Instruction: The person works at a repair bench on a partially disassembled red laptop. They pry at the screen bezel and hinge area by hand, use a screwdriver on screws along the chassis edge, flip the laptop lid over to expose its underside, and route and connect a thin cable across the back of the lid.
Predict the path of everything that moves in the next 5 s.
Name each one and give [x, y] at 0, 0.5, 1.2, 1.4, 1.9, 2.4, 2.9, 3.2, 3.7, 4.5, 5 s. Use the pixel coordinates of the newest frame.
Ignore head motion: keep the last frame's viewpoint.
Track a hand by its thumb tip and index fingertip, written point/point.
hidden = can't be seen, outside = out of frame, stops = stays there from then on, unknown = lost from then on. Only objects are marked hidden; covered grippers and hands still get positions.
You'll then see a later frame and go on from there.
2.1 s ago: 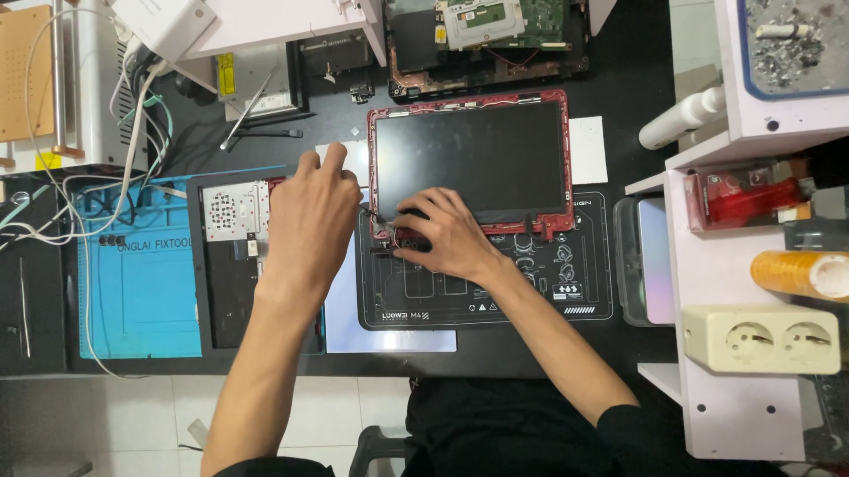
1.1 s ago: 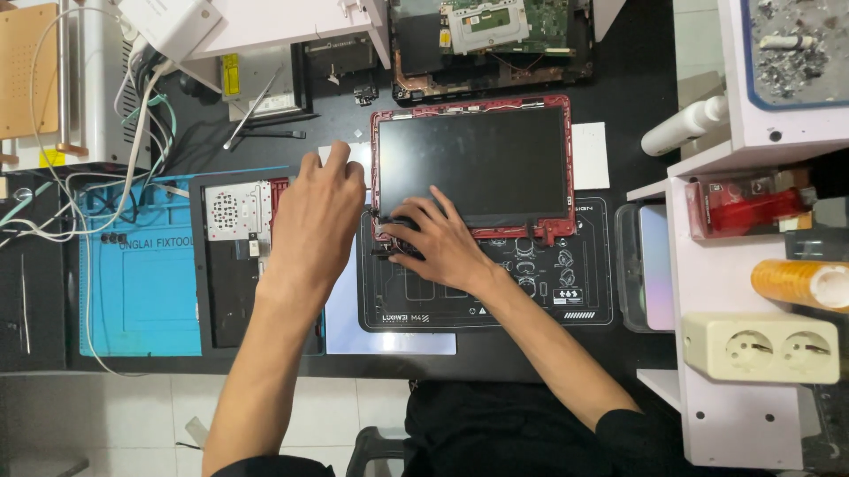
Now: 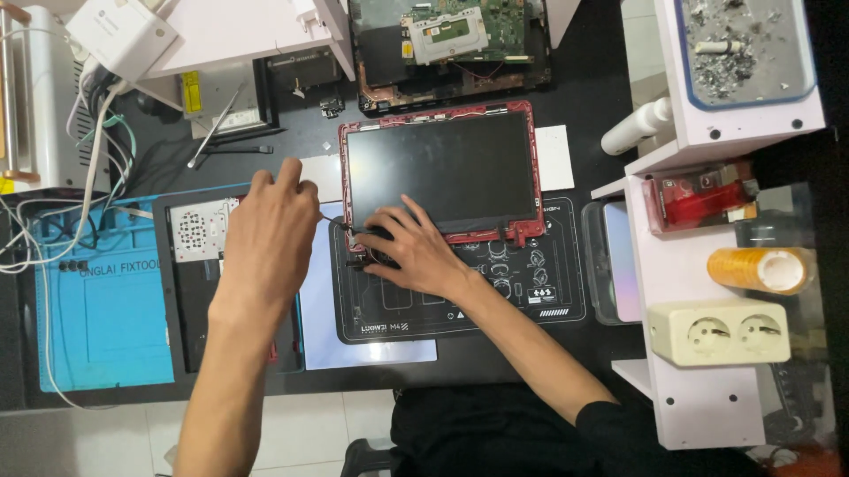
black-handled screwdriver: [324, 217] [321, 219] [321, 220] [327, 223] [319, 221] [328, 220] [420, 182] [438, 177] [440, 174] [325, 213] [350, 262]
left hand: [302, 215]/[298, 207] [300, 220]/[303, 212] [296, 221]/[303, 209] [314, 223]/[311, 208] [299, 221]/[305, 211] [307, 230]/[301, 226] [402, 189]/[402, 184] [419, 184]/[420, 175] [420, 179]/[421, 169] [361, 241]/[326, 214] [350, 274]/[345, 265]
right hand: [369, 274]/[359, 240] [369, 274]/[358, 242] [370, 270]/[360, 239] [370, 273]/[360, 241] [371, 272]/[360, 241] [419, 202]/[417, 167] [504, 168]/[497, 159] [522, 160]/[516, 152] [505, 174]/[497, 160] [483, 194]/[483, 158] [375, 278]/[365, 225]

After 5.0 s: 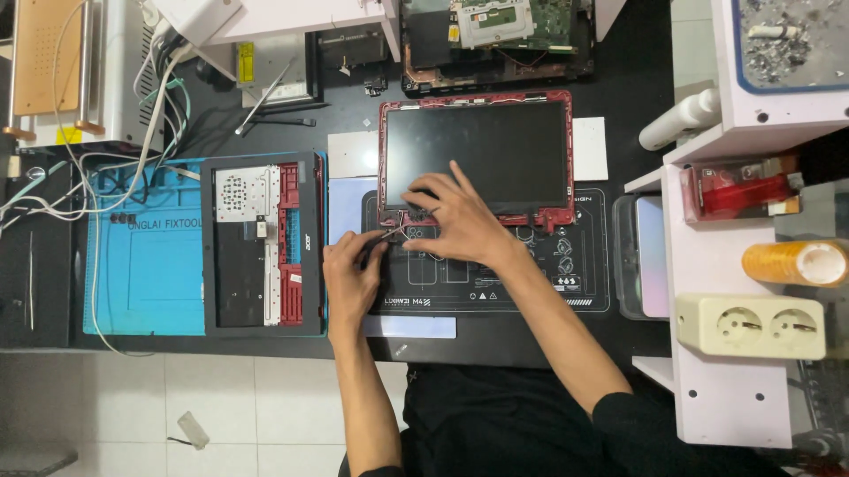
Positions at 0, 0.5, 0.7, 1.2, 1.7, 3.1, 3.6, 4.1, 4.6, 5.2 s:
black-handled screwdriver: [385, 233] [386, 239] [382, 235] [412, 223] [452, 176] [357, 195] stops
small metal laptop hinge: [391, 228] [391, 228] [390, 226] [422, 188] [502, 160] [518, 130] [513, 129] [516, 127] [524, 120] [522, 120]
left hand: [384, 244]/[380, 235] [380, 245]/[379, 238] [377, 241]/[375, 236] [394, 219]/[401, 205] [444, 193]/[443, 160] [511, 125]/[514, 119] [505, 123]/[507, 121] [507, 123]/[507, 121] [513, 137]/[515, 113] [517, 131]/[520, 120]
right hand: [408, 250]/[403, 197] [393, 253]/[390, 210] [390, 250]/[390, 210] [418, 216]/[423, 169] [504, 189]/[507, 143] [521, 163]/[522, 111] [512, 162]/[514, 110] [512, 158]/[514, 111] [522, 143]/[526, 105] [527, 126]/[525, 113]

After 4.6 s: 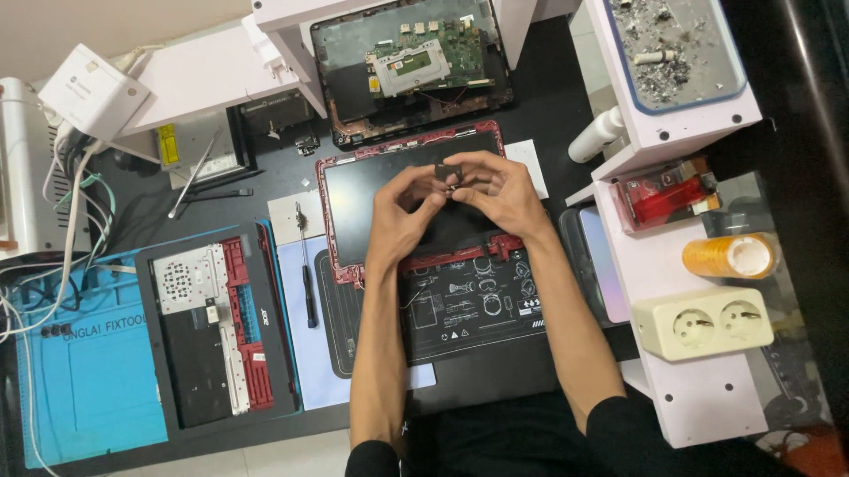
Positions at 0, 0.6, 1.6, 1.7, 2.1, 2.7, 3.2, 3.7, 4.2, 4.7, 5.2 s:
small metal laptop hinge: [448, 179] [446, 180] [289, 154] [292, 153] [292, 158] [306, 153] stops
left hand: [444, 193]/[441, 171] [446, 188]/[447, 176] [288, 146]/[282, 147] [288, 146]/[281, 147] [284, 154]/[279, 148] [396, 235]/[393, 220] [391, 244]/[365, 225] [362, 246]/[335, 234] [358, 245]/[335, 233] [349, 237]/[335, 230] [310, 242]/[326, 231]
right hand: [454, 197]/[450, 161] [455, 180]/[452, 169] [461, 182]/[454, 161] [462, 182]/[455, 161] [466, 178]/[459, 159] [492, 170]/[484, 152] [488, 215]/[510, 169] [559, 201]/[541, 158] [567, 198]/[549, 157] [561, 177]/[558, 160] [579, 176]/[560, 163]

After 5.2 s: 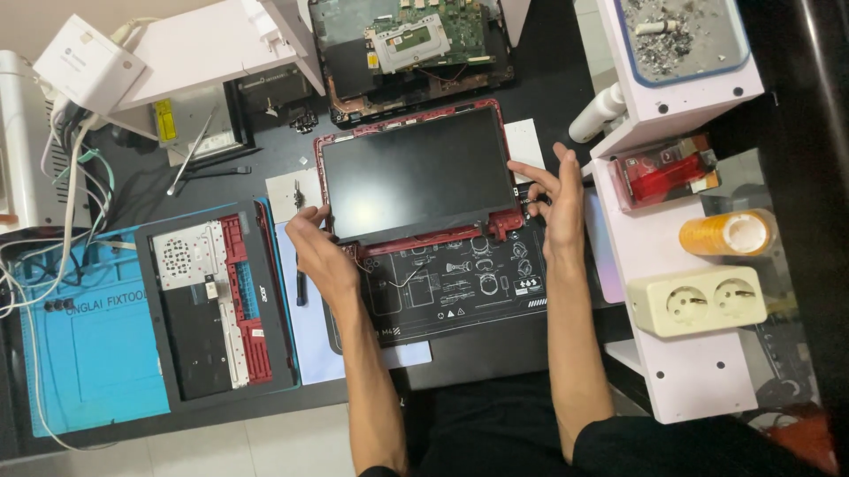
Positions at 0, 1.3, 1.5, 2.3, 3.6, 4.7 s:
black laptop LCD panel: [418, 176] [412, 173] [391, 183] [242, 298] [227, 309] [235, 310]
left hand: [297, 219]/[315, 209] [326, 240]/[316, 213] [309, 261]/[301, 238] [265, 406]/[259, 388] [283, 368]/[214, 399] [242, 384]/[190, 406]
right hand: [574, 153]/[555, 141] [518, 146]/[506, 122] [519, 124]/[473, 118] [175, 188]/[195, 210] [199, 255]/[187, 235] [219, 179]/[208, 167]

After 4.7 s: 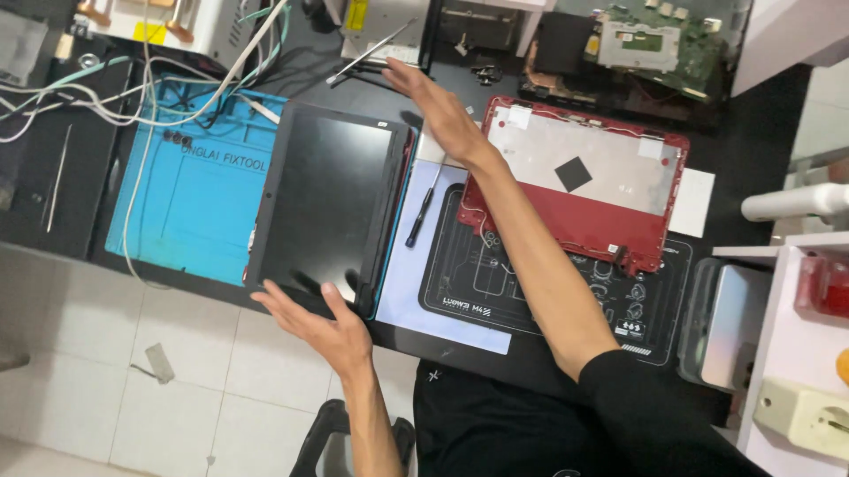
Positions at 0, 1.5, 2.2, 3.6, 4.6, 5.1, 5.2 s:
red laptop lid: [574, 183] [600, 184] [597, 189] [593, 197] stops
thin black display cable: [588, 256] [627, 258] [573, 250] [584, 258] [607, 261] stops
left hand: [326, 284]/[268, 281] [637, 280]/[658, 250] [548, 230]/[563, 226] [589, 252]/[594, 242] [608, 256]/[609, 250] [598, 272]/[601, 265] [597, 273]/[602, 264]
right hand: [417, 78]/[392, 58] [696, 192]/[704, 164] [593, 263]/[600, 243] [584, 271]/[593, 261] [606, 271]/[615, 260] stops

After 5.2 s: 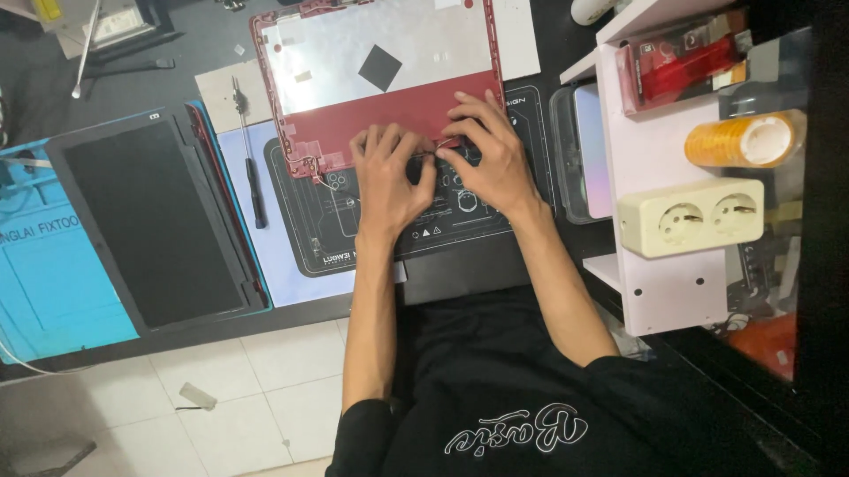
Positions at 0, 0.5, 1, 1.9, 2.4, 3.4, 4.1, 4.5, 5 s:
thin black display cable: [435, 147] [452, 146] [454, 143] [460, 146] [467, 147] [478, 141] [442, 125] [418, 137] [415, 134]
left hand: [427, 160]/[425, 150] [439, 154]/[431, 147] [436, 152]/[432, 145] [445, 147]/[447, 139] [454, 138]/[452, 133] [491, 156]/[472, 129] [480, 111]/[472, 102] [487, 114]/[481, 108] [495, 124]/[492, 118]
right hand: [443, 152]/[448, 132] [464, 156]/[468, 137] [479, 157]/[477, 152] [483, 155]/[482, 136] [486, 152]/[488, 131] [502, 135]/[500, 113] [505, 131]/[507, 108] stops

